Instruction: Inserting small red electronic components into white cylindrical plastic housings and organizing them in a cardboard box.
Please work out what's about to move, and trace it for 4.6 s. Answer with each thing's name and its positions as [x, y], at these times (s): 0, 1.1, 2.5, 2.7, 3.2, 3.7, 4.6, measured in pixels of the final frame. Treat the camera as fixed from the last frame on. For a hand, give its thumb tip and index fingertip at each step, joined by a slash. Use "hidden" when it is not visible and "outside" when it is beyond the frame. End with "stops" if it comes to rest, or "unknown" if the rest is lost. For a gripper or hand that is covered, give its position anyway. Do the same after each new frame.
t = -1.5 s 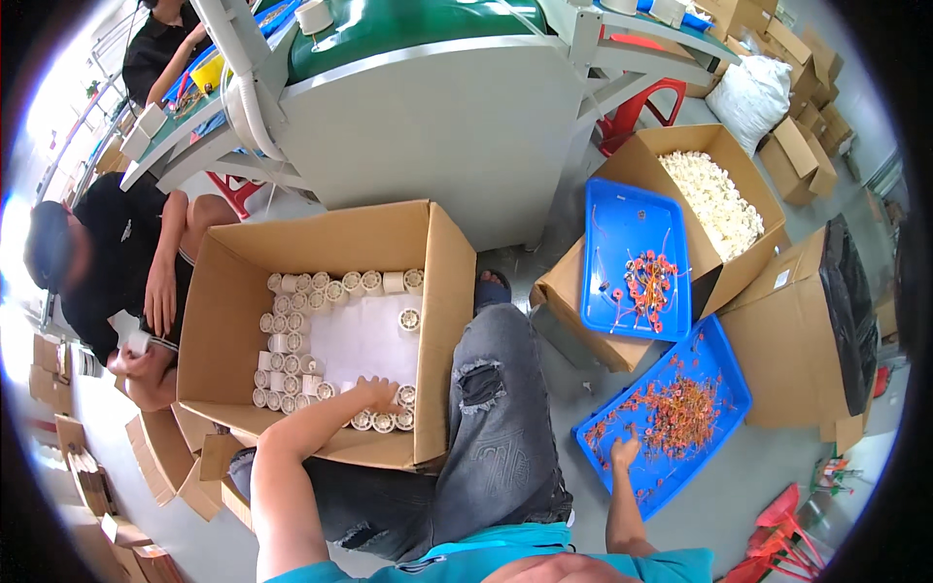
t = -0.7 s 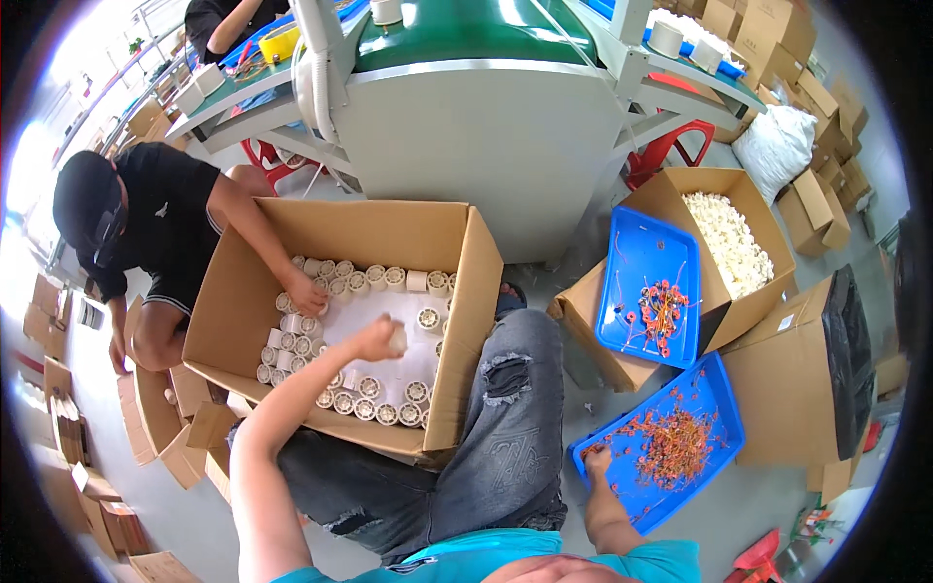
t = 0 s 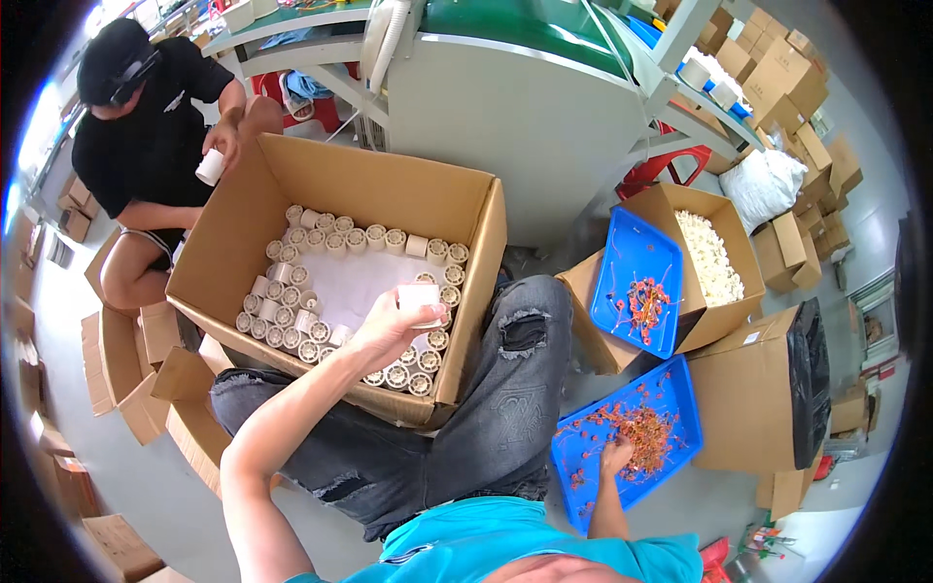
white cylindrical plastic housing: [420, 305] [438, 320] [334, 264] [336, 269] [349, 275] [368, 280] [371, 285]
small red wired component: hidden [676, 362] [399, 260] [393, 267] [394, 270] [372, 280] [373, 286]
left hand: [439, 308]/[436, 289] [462, 357]/[463, 313] [363, 269]/[342, 238] [362, 266]/[336, 236] [361, 275]/[348, 243] [375, 278]/[371, 250] [387, 286]/[379, 256]
right hand: [613, 446]/[618, 440] [658, 374]/[668, 361] [410, 263]/[411, 245] [395, 277]/[391, 258] [388, 281]/[394, 264] [379, 281]/[373, 267] [373, 288]/[368, 276]

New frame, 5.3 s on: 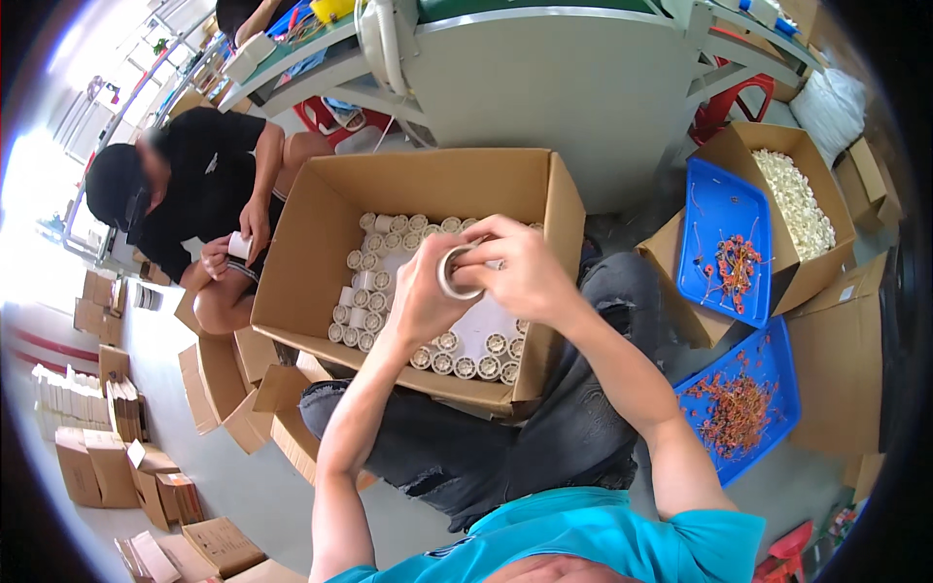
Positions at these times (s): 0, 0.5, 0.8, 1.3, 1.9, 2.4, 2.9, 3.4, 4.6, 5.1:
white cylindrical plastic housing: [459, 273] outside outside hidden hidden hidden hidden hidden hidden hidden
white cylindrical plastic housing: hidden hidden hidden hidden hidden hidden [437, 222] [393, 273] [396, 269] [434, 277]
small red wired component: hidden hidden hidden hidden hidden hidden [465, 231] [440, 245] [448, 256] [435, 278]
left hand: [482, 274]/[460, 238] outside outside [540, 156]/[555, 133] [486, 370]/[501, 346] [448, 334]/[449, 323] [435, 250]/[433, 223] [422, 297]/[413, 267] [416, 270]/[386, 241] [457, 283]/[438, 252]
right hand: [472, 277]/[463, 256] [677, 407]/[688, 398] [651, 439]/[669, 431] [686, 431]/[692, 428] [717, 433]/[720, 428] [739, 358]/[740, 343] [468, 239]/[458, 219] [445, 237]/[434, 236] [446, 262]/[441, 248] [434, 284]/[429, 273]

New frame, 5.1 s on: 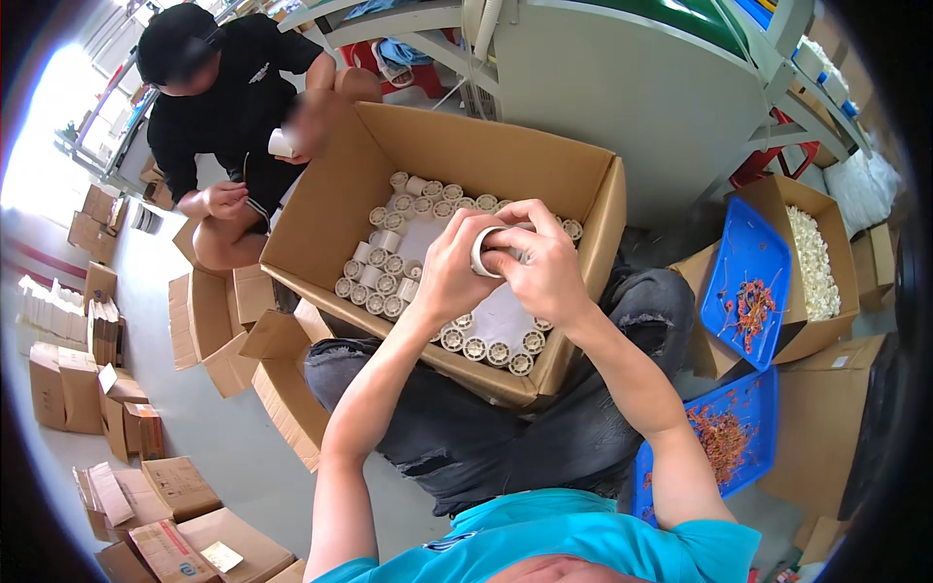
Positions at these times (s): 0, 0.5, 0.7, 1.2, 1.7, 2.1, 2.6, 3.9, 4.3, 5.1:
white cylindrical plastic housing: [487, 251] [485, 258] [485, 256] [485, 261] [487, 248] [530, 41] outside hidden hidden hidden
white cylindrical plastic housing: hidden hidden hidden hidden hidden hidden hidden [469, 315] [521, 231] [450, 250]
small red wired component: hidden hidden hidden hidden hidden hidden hidden hidden [793, 405] [505, 225]
left hand: [507, 262]/[499, 226] [511, 266]/[499, 231] [509, 266]/[500, 231] [498, 265]/[497, 230] [510, 263]/[503, 221] [563, 68]/[532, 26] outside [472, 332]/[475, 308] [511, 237]/[532, 206] [481, 258]/[467, 246]
right hand: [489, 258]/[486, 245] [493, 262]/[484, 250] [488, 262]/[482, 249] [488, 261]/[481, 252] [498, 253]/[489, 238] [685, 373]/[689, 366] [627, 457]/[644, 457] [685, 471]/[687, 468] [790, 415]/[797, 404] [501, 236]/[492, 222]

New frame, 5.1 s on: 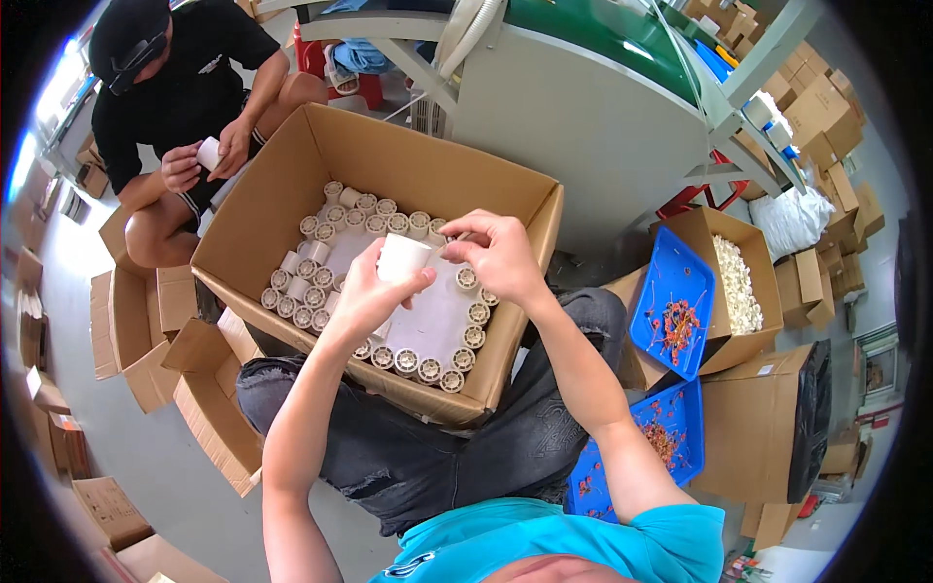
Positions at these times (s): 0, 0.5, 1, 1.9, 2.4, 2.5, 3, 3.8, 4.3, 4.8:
white cylindrical plastic housing: [402, 261] [377, 231] [392, 251] [428, 268] [428, 275] [428, 277] [427, 281] [449, 244] outside hidden
small red wired component: [456, 239] [495, 204] [475, 253] [434, 270] [433, 277] [431, 277] [430, 281] [447, 245] hidden hidden
left hand: [435, 271]/[417, 257] [416, 253]/[386, 214] [410, 255]/[392, 215] [438, 278]/[435, 240] [447, 288]/[442, 248] [448, 289]/[442, 251] [444, 290]/[438, 249] [466, 265]/[457, 212] outside [576, 15]/outside
right hand: [452, 250]/[442, 236] [492, 217]/[487, 194] [473, 261]/[475, 240] [436, 279]/[429, 264] [438, 283]/[429, 269] [440, 282]/[429, 270] [432, 282]/[425, 271] [483, 267]/[482, 235] [581, 452]/[588, 451] [557, 460]/[565, 461]

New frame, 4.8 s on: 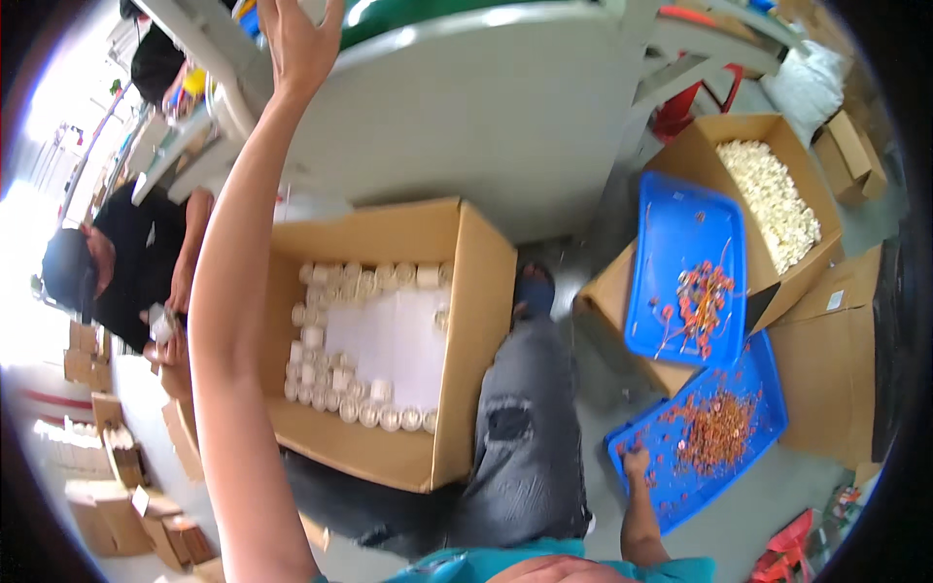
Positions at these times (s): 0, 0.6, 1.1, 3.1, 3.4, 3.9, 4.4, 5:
white cylindrical plastic housing: hidden hidden [442, 412] [309, 357] [320, 361] [347, 372] stops
left hand: [347, 1]/outside [435, 433]/[429, 395] [440, 432]/[438, 411] [331, 354]/[287, 335] [342, 362]/[297, 339] [362, 371]/[336, 349] stops
right hand: [623, 449]/[633, 447] [640, 436]/[640, 438] [670, 445]/[670, 441] [347, 378]/[331, 370] [340, 388]/[328, 375] [345, 386]/[336, 372] [352, 378]/[343, 368] [351, 381]/[339, 375]

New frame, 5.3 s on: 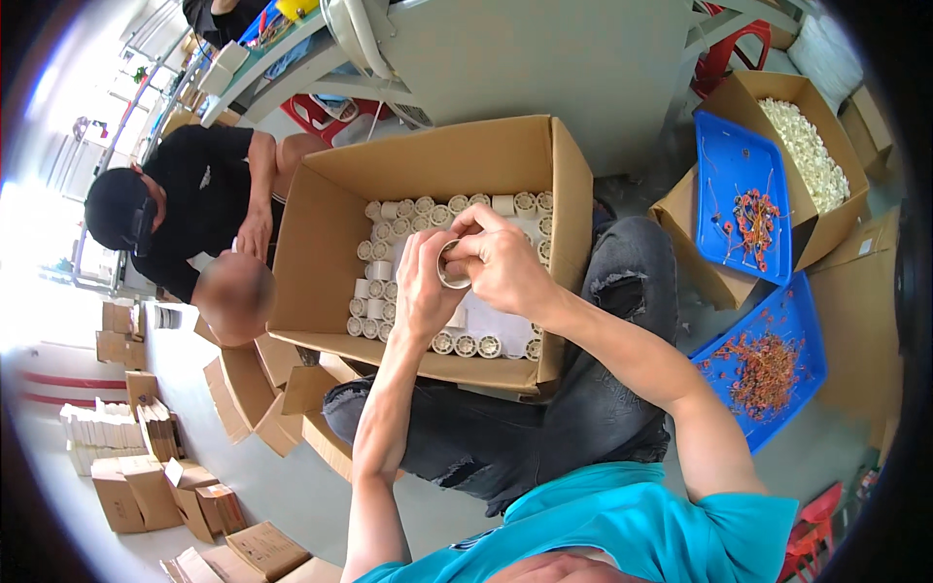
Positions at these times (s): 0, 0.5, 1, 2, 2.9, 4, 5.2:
white cylindrical plastic housing: [455, 264] outside outside hidden hidden hidden hidden
white cylindrical plastic housing: hidden [541, 231] [531, 237] [519, 244] [307, 316] [356, 296] [388, 296]
small red wired component: hidden hidden hidden [710, 200] [441, 206] [433, 230] [441, 274]
left hand: [468, 268]/[453, 234] outside outside [527, 259]/[527, 245] [429, 288]/[408, 243] [451, 264]/[411, 235] [463, 273]/[435, 246]
right hand: [456, 269]/[446, 259] [703, 209]/[706, 184] [738, 253]/[740, 242] [709, 204]/[708, 187] [447, 209]/[433, 191] [444, 232]/[433, 220] [443, 273]/[429, 267]

